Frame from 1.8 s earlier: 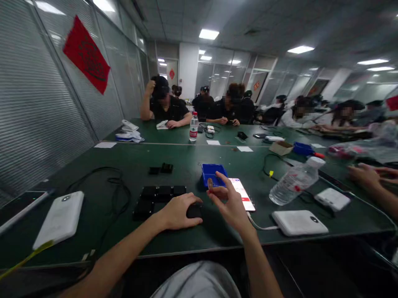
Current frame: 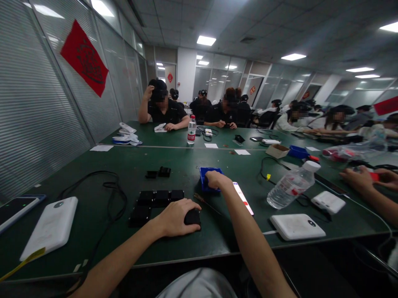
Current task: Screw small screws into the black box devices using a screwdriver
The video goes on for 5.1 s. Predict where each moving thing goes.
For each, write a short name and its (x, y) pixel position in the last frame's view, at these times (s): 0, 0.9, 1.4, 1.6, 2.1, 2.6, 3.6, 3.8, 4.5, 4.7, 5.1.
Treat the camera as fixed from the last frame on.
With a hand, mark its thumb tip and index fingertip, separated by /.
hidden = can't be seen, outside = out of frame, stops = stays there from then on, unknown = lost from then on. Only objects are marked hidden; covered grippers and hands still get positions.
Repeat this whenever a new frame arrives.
small screws: hidden hidden hidden hidden hidden (201, 177) (191, 193) (192, 195) (193, 199) stops
left hand: (198, 228)/(200, 211) (198, 228)/(200, 211) (198, 228)/(201, 210) (198, 228)/(201, 210) (199, 228)/(202, 208) (196, 207)/(197, 199) (189, 197)/(190, 200) (190, 199)/(190, 204) (192, 203)/(192, 206) stops
right hand: (214, 188)/(207, 183) (209, 187)/(204, 182) (207, 186)/(206, 182) (207, 183)/(206, 178) (207, 174)/(210, 172) (204, 183)/(207, 175) (192, 198)/(195, 188) (194, 201)/(193, 192) (194, 206)/(194, 197) stops

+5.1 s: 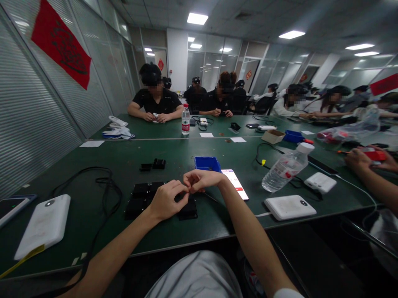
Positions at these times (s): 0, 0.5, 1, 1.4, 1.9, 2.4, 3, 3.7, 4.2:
black box device: (188, 209) (188, 209) (187, 207) (187, 206) (187, 204) (187, 204) (187, 206) (183, 196) (183, 195)
small screws: (188, 189) (187, 188) (194, 193) (195, 198) hidden hidden hidden hidden hidden
left hand: (186, 193)/(187, 196) (186, 192)/(186, 195) (192, 207)/(193, 199) (190, 212)/(194, 200) (191, 211)/(194, 197) (191, 211)/(193, 200) (191, 211)/(194, 199) (189, 200)/(190, 188) (188, 197)/(188, 187)
right hand: (190, 194)/(189, 187) (191, 193)/(185, 185) (201, 202)/(195, 191) (202, 209)/(195, 194) (199, 210)/(193, 193) (198, 211)/(192, 194) (192, 191)/(186, 186) (193, 192)/(188, 180) (196, 199)/(191, 194)

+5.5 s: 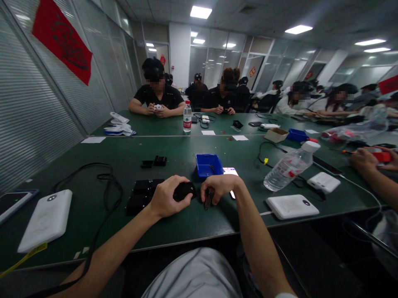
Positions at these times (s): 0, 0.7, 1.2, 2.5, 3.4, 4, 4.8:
small screwdriver with clear handle: (208, 199) (216, 192) (211, 184) (204, 189) (202, 189) stops
black box device: (183, 192) (185, 196) (189, 204) stops
left hand: (189, 193)/(188, 183) (190, 199)/(192, 189) (194, 207)/(197, 199) (195, 209)/(197, 207) (195, 208)/(199, 200) (193, 210)/(197, 196) (194, 211)/(195, 196)
right hand: (215, 207)/(204, 203) (216, 190)/(205, 190) (219, 178)/(211, 173) (211, 187)/(203, 180) (209, 186)/(201, 180) (206, 188)/(202, 177) (205, 186)/(200, 177)

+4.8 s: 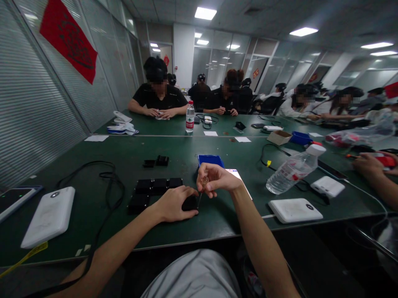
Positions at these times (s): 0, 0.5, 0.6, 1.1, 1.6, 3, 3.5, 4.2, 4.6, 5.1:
right hand: (208, 187)/(203, 178) (209, 180)/(203, 181) (210, 182)/(204, 181) (208, 179)/(199, 182) (208, 179)/(201, 180) (206, 179)/(195, 185) (208, 185)/(200, 184) (207, 182)/(199, 185) (209, 183)/(202, 181) (209, 174)/(192, 179)

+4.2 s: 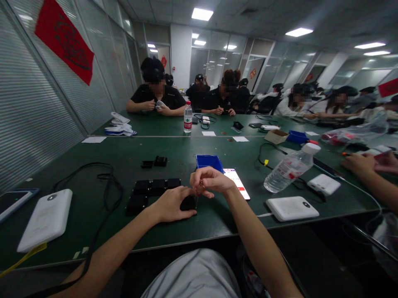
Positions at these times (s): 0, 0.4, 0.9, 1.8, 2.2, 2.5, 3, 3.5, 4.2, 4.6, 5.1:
right hand: (204, 182)/(197, 185) (206, 183)/(200, 181) (207, 174)/(190, 179) (203, 179)/(195, 183) (203, 179)/(195, 183) (203, 182)/(196, 182) (204, 184)/(198, 182) (203, 186)/(201, 177) (203, 177)/(193, 179) (202, 184)/(198, 180) (202, 187)/(203, 177)

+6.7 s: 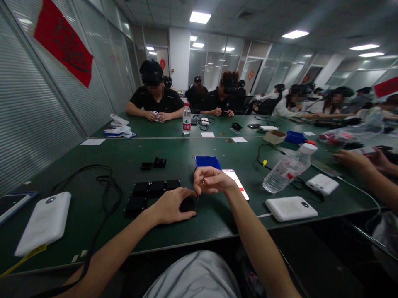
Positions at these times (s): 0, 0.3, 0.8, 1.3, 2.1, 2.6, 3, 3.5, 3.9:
right hand: (206, 180)/(197, 182) (204, 174)/(199, 183) (206, 175)/(203, 184) (204, 174)/(200, 183) (212, 182)/(206, 186) (213, 186)/(203, 182) (209, 184)/(205, 181) (205, 178)/(197, 184) (210, 189)/(200, 182)

